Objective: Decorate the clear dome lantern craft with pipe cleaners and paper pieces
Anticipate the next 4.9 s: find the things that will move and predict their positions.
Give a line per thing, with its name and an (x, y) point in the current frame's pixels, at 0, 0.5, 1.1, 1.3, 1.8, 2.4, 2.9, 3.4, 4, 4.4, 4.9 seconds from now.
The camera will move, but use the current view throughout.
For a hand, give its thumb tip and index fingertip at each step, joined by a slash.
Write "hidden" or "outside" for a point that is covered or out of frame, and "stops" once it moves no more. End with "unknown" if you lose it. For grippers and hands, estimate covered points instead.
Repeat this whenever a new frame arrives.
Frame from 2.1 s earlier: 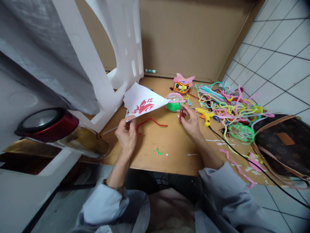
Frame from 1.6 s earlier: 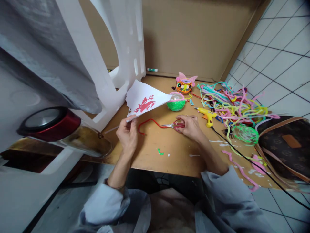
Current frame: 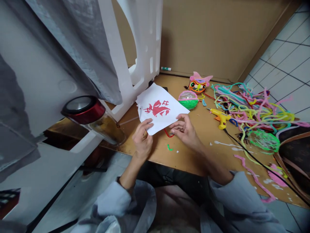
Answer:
white paper sheet with red print: (159, 107) (162, 109) (160, 109) (162, 106) (165, 104) (162, 101) (162, 103) (162, 104) (164, 109) stops
left hand: (151, 129)/(153, 126) (155, 130)/(154, 127) (153, 125)/(154, 131) (155, 126)/(152, 124) (159, 132)/(156, 139) (162, 125)/(165, 129) (168, 131)/(167, 128) (163, 125)/(163, 123) (162, 126)/(162, 123) (159, 124)/(159, 119) (153, 120)/(157, 116)
right hand: (171, 130)/(173, 120) (166, 127)/(167, 129) (167, 124)/(171, 130) (167, 125)/(172, 128) (172, 123)/(176, 124) (172, 124)/(174, 121) (168, 126)/(172, 130) (168, 126)/(172, 128) (164, 133)/(157, 131) (163, 133)/(159, 134) (164, 130)/(158, 130)

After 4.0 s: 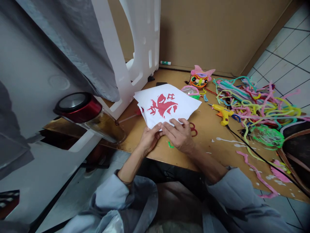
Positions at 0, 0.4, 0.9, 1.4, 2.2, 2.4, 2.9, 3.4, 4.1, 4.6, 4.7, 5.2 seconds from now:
white paper sheet with red print: (165, 105) (164, 105) (163, 105) (162, 101) (159, 100) (159, 101) (156, 102) (150, 99) (150, 99) (155, 104) stops
red-handled scissors: (191, 129) (191, 129) (191, 129) (191, 129) (191, 129) (191, 129) (191, 129) (182, 130) (185, 139) (168, 129) stops
red pipe cleaner: (169, 131) (169, 131) (169, 131) (169, 131) (169, 131) (169, 131) (169, 131) (169, 131) (173, 121) hidden hidden hidden
left hand: (163, 124)/(163, 120) (160, 121)/(159, 116) (153, 117)/(157, 113) (160, 122)/(157, 115) (156, 119)/(152, 111) (156, 119)/(152, 110) (156, 119)/(152, 114) (150, 117)/(148, 115) (154, 116)/(152, 117) (156, 117)/(154, 118) stops
right hand: (165, 130)/(157, 128) (164, 131)/(159, 131) (164, 127)/(159, 127) (163, 121)/(159, 122) (164, 120)/(164, 122) (167, 117)/(167, 121) (167, 117)/(167, 119) (186, 131)/(181, 130) (177, 139)/(177, 134) (161, 131)/(163, 129) (162, 131)/(164, 130) (166, 133)/(166, 132)

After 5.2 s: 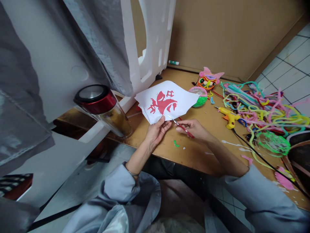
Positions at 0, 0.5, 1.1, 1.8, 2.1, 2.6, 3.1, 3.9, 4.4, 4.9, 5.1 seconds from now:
white paper sheet with red print: (165, 102) (164, 104) (167, 107) (164, 104) (163, 104) (164, 100) (164, 99) (167, 98) (164, 96) stops
red-handled scissors: (182, 127) (183, 130) (189, 128) (183, 125) (183, 125) (181, 120) (176, 124) (177, 120) (175, 118) (170, 114) (169, 114)
left hand: (166, 116)/(163, 117) (168, 116)/(163, 117) (171, 119)/(167, 119) (170, 120)/(166, 119) (169, 120)/(166, 118) (164, 118)/(152, 119) (162, 117)/(156, 112) (165, 118)/(158, 110) (164, 118)/(157, 110) stops
right hand: (174, 131)/(173, 131) (176, 135)/(178, 133) (180, 135)/(188, 135) (178, 129)/(183, 133) (177, 131)/(177, 131) (173, 126)/(176, 126) (168, 129)/(171, 128) (172, 127)/(171, 127) (171, 126)/(168, 123) (168, 124)/(165, 122) (166, 124)/(164, 121)

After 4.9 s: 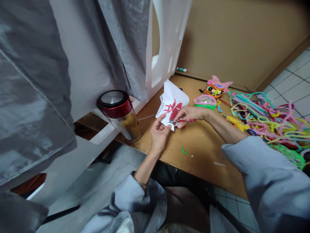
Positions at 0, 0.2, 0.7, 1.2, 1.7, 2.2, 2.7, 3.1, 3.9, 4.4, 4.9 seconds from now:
white paper sheet with red print: (173, 103) (174, 105) (177, 109) (177, 109) (167, 105) (176, 115) (168, 112) (149, 112) (154, 115) (146, 116) (160, 115)
red-handled scissors: (181, 121) (180, 121) (181, 124) (181, 122) (183, 121) (205, 133) (217, 133) (220, 134) (221, 135) (219, 134) (209, 135)
small white paper cutout: hidden hidden hidden hidden hidden (158, 133) hidden hidden hidden hidden (204, 121)
left hand: (173, 125)/(166, 116) (172, 125)/(165, 115) (172, 126)/(165, 115) (174, 126)/(167, 115) (164, 121)/(154, 109) (159, 132)/(149, 122) (185, 123)/(193, 123) (162, 123)/(171, 118) (170, 108)/(172, 100) (156, 113)/(158, 108) (204, 121)/(214, 105)
right hand: (178, 131)/(174, 128) (177, 131)/(173, 127) (176, 134)/(175, 129) (178, 133)/(177, 130) (177, 128)/(178, 125) (197, 137)/(197, 135) (211, 128)/(208, 130) (213, 130)/(209, 130) (217, 131)/(211, 133) (214, 132)/(210, 135) (204, 136)/(207, 131)

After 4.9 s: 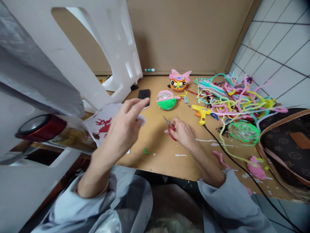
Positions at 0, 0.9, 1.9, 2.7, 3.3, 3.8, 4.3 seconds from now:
red-handled scissors: (171, 129) (174, 134) (176, 126) (169, 128) (170, 128) (173, 128) (173, 128)
small white paper cutout: (141, 120) (163, 117) (156, 112) (157, 113) (160, 115) stops
left hand: (141, 119)/(148, 102) (165, 119)/(163, 116) (159, 113)/(156, 110) (160, 114)/(156, 112) (162, 116)/(159, 113) (163, 117)/(160, 112) (163, 118)/(162, 112)
right hand: (165, 131)/(170, 125) (175, 132)/(172, 134) (175, 130)/(173, 124) (160, 129)/(166, 125) (161, 129)/(168, 131) (162, 130)/(168, 129) (162, 131)/(168, 128)

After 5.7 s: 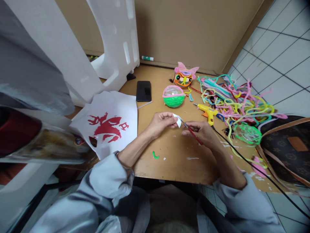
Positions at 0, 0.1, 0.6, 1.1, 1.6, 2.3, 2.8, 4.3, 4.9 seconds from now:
red-handled scissors: (190, 130) (191, 130) (189, 130) (189, 130) (189, 131) (181, 131) (188, 135) stops
small white paper cutout: (178, 120) (178, 120) (178, 125) (179, 127) (178, 126) (173, 116) (176, 117) (178, 124) (182, 120)
left hand: (181, 119)/(177, 121) (181, 119)/(177, 122) (183, 124)/(177, 125) (183, 127)/(176, 126) (183, 127)/(177, 127) (174, 118)/(173, 114) (176, 117)/(174, 114) (185, 126)/(176, 120) (183, 120)/(179, 119)
right hand: (181, 134)/(185, 135) (181, 134)/(186, 136) (179, 135)/(180, 134) (179, 136)/(180, 134) (179, 134)/(181, 135) (186, 134)/(181, 133) (187, 122)/(190, 125) (181, 126)/(182, 129) (193, 120)/(185, 119)

